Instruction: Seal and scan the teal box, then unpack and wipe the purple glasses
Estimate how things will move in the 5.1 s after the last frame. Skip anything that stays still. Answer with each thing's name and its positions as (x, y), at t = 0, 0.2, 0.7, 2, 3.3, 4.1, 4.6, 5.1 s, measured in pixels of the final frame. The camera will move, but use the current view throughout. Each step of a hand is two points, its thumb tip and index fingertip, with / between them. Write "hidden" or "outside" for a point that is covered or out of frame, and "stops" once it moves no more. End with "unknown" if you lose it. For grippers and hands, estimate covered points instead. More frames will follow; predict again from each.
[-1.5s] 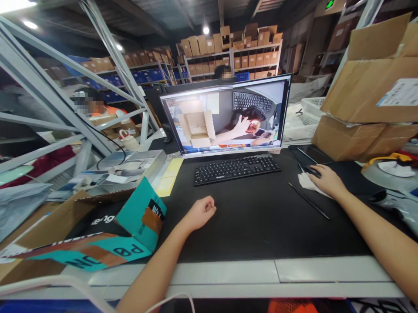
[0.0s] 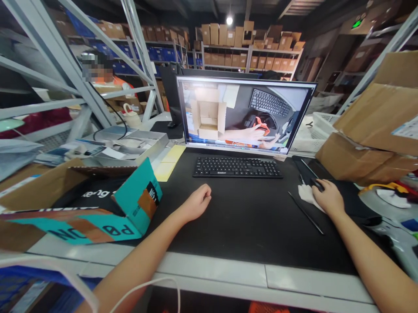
left hand: (209, 197)/(206, 198) (208, 193)/(205, 197) (213, 196)/(206, 197) (211, 191)/(217, 193) (213, 193)/(216, 196) (214, 196)/(217, 192) stops

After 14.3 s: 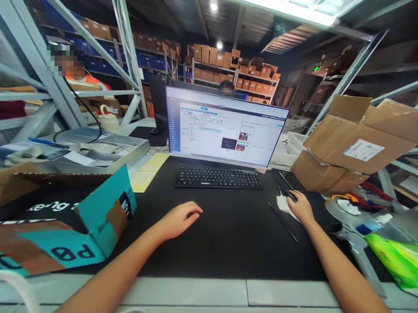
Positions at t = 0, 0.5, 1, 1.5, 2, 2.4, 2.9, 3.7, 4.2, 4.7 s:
right hand: (288, 197)/(288, 192) (288, 196)/(288, 192) (288, 197)/(287, 192) (289, 198)/(290, 193) (290, 198)/(290, 193) (288, 197)/(288, 192) (287, 197)/(287, 192) (290, 198)/(290, 194) (292, 195)/(296, 187) (232, 184)/(231, 174)

